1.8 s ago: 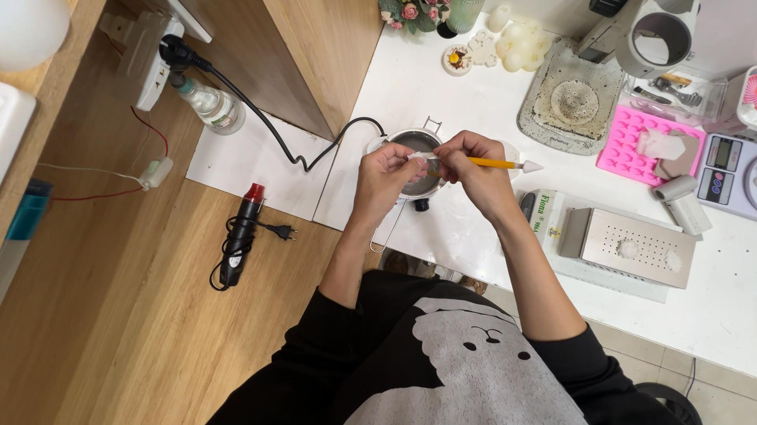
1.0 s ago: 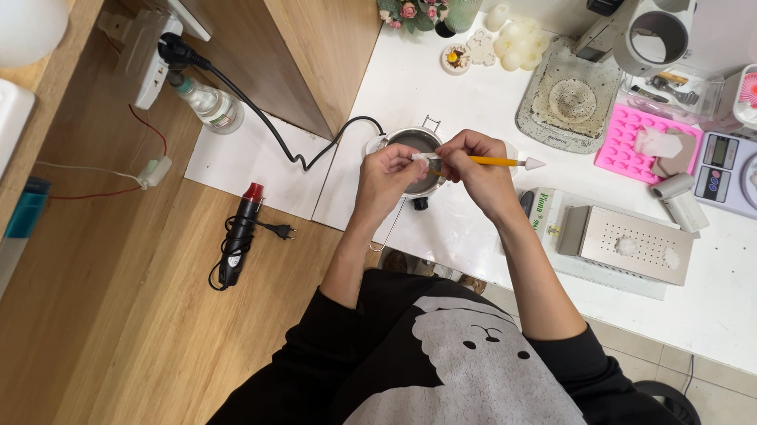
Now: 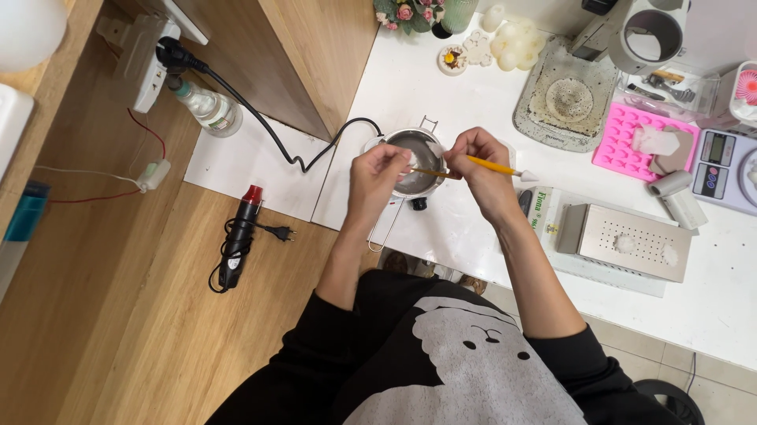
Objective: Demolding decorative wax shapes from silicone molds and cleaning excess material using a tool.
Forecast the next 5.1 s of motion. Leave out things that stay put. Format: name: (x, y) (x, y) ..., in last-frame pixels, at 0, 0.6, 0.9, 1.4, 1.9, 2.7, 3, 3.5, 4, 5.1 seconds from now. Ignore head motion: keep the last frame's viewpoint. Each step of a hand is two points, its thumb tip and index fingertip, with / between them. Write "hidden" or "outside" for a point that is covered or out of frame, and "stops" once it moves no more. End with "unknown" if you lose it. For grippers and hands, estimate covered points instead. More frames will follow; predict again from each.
yellow sculpting tool: (490, 165) (443, 215) (446, 219) (448, 220) (448, 222) (514, 216) (544, 215) (518, 226) (665, 268) outside
small flat white wax shape: (412, 159) (405, 218) (411, 214) (412, 212) (413, 212) hidden hidden hidden (631, 233) (703, 266)
left hand: (408, 154)/(411, 156) (401, 211)/(405, 212) (409, 211)/(410, 215) (409, 208)/(408, 210) (409, 207)/(410, 210) (413, 213)/(414, 216) (399, 208)/(402, 208) (457, 190)/(460, 187) (610, 228)/(620, 217) (669, 270)/(669, 252)
right hand: (450, 151)/(455, 151) (434, 210)/(431, 198) (438, 212)/(435, 201) (440, 214)/(437, 204) (439, 215)/(438, 207) (509, 201)/(496, 204) (526, 203)/(520, 209) (492, 218)/(484, 210) (646, 242)/(626, 247) outside

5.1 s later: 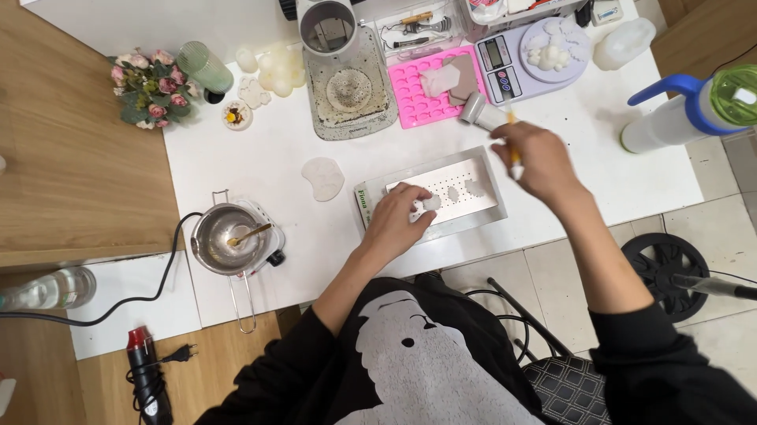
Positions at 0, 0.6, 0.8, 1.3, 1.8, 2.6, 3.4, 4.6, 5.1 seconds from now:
yellow sculpting tool: (513, 144) (564, 190) (557, 179) (424, 213) (381, 273) (466, 268) (526, 214) (541, 164) (541, 164)
left hand: (433, 215)/(429, 198) (478, 196)/(484, 172) (478, 190)/(459, 195) (285, 216)/(284, 143) (295, 224)/(284, 187) (391, 293)/(403, 233) (405, 202)/(412, 161) (306, 139)/(298, 137) (274, 115)/(278, 122)
right hand: (491, 155)/(489, 145) (534, 184)/(536, 199) (532, 174)/(530, 178) (387, 235)/(384, 195) (358, 282)/(342, 268) (447, 256)/(436, 241) (503, 203)/(483, 189) (537, 191)/(547, 211) unknown

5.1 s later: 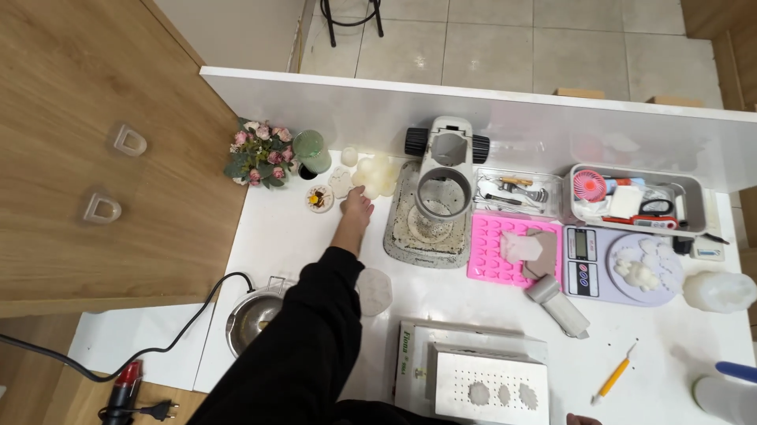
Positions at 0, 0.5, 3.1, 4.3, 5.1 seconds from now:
left hand: (364, 185)/(364, 191) (370, 176)/(367, 183) outside outside outside

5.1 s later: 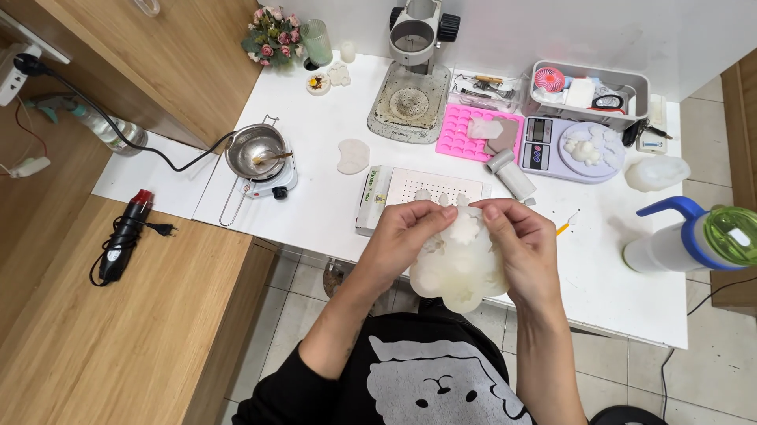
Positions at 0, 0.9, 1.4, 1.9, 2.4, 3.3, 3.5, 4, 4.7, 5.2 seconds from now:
flower-shaped translucent silicone mold: (461, 257) (449, 264) (443, 268) (429, 265) (431, 268) (399, 262) (397, 257) (395, 257) (402, 226) (417, 224)
white wax snowflake shape: (465, 228) (446, 231) (442, 231) (427, 230) (427, 229) (482, 198) (478, 197) (468, 198) (460, 192) (460, 192)
left hand: (448, 210)/(457, 220) (429, 212)/(446, 227) (437, 261)/(447, 205) (429, 253)/(438, 207) (420, 248)/(427, 194) (386, 248)/(393, 213) (381, 243)/(388, 209) (378, 243)/(384, 209) (384, 225)/(380, 189) (403, 226)/(410, 208)
right hand: (488, 209)/(473, 210) (466, 209)/(457, 217) (457, 208)/(445, 218) (444, 238)/(428, 215) (428, 239)/(429, 209) (506, 192)/(478, 194) (503, 188)/(478, 194) (469, 192)/(476, 185) (482, 190)/(472, 183) (433, 231)/(448, 179)

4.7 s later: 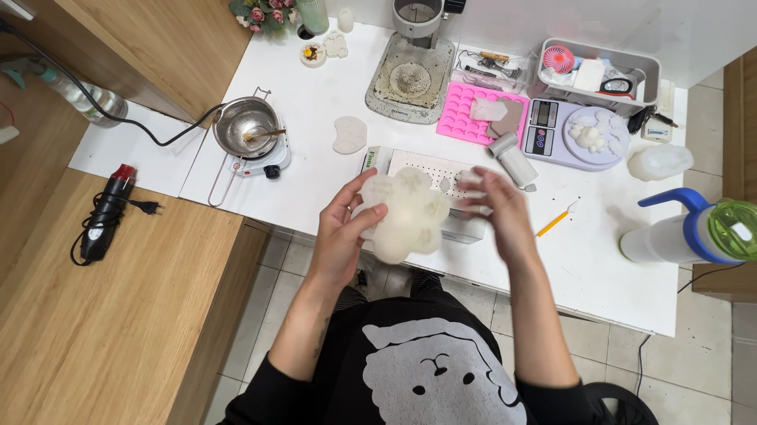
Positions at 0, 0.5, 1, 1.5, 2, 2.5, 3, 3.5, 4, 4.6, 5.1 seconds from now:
flower-shaped translucent silicone mold: (403, 214) (420, 213) (397, 211) (399, 227) (386, 228) (381, 237) (356, 234) (365, 235) (386, 220) (403, 235) (404, 269)
small round white wax shape: hidden hidden hidden (397, 224) (389, 231) (396, 226) (485, 163) (460, 197) stops
left hand: (385, 213)/(381, 174) (406, 215)/(412, 195) (386, 205)/(394, 187) (395, 210)/(399, 200) (373, 196)/(396, 204) (378, 207)/(375, 178) (346, 212)/(347, 203) (351, 210)/(356, 203) (373, 212)/(375, 198) (344, 204)/(377, 194) (405, 274)/(416, 213)
right hand: (486, 178)/(475, 170) (437, 221)/(454, 166) (401, 228)/(426, 189) (411, 233)/(416, 204) (388, 241)/(401, 207) (396, 233)/(403, 211) (485, 167)/(484, 166) (459, 198)/(471, 195) (488, 191)/(483, 191) (454, 217)/(448, 201) (436, 224)/(424, 216)

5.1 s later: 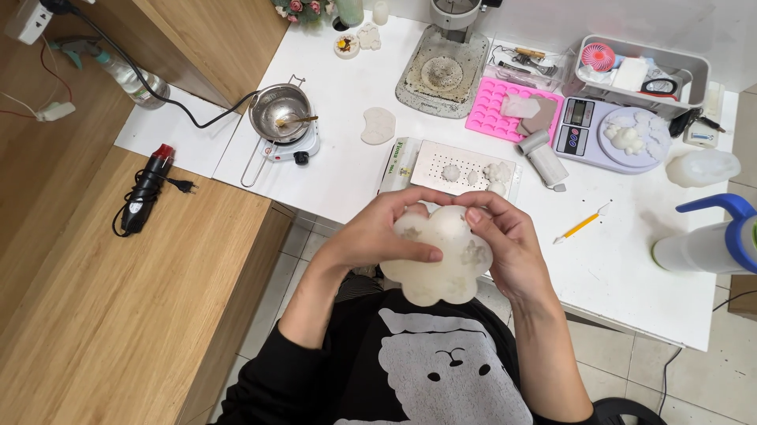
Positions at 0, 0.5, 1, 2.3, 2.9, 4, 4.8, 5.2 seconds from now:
flower-shaped translucent silicone mold: (436, 255) (448, 258) (451, 257) (438, 252) (436, 250) (442, 260) (438, 254) (447, 229)
left hand: (439, 258)/(452, 199) (463, 256)/(472, 201) (452, 250)/(463, 193) (447, 246)/(455, 200) (444, 243)/(445, 199) (439, 255)/(446, 209) (440, 241)/(446, 198) (449, 218)/(443, 182)
right hand: (472, 212)/(460, 204) (482, 206)/(481, 197) (475, 229)/(480, 188) (444, 226)/(450, 204) (445, 222)/(449, 201) (462, 225)/(449, 212) (460, 216)/(444, 205) (473, 204)/(466, 189)

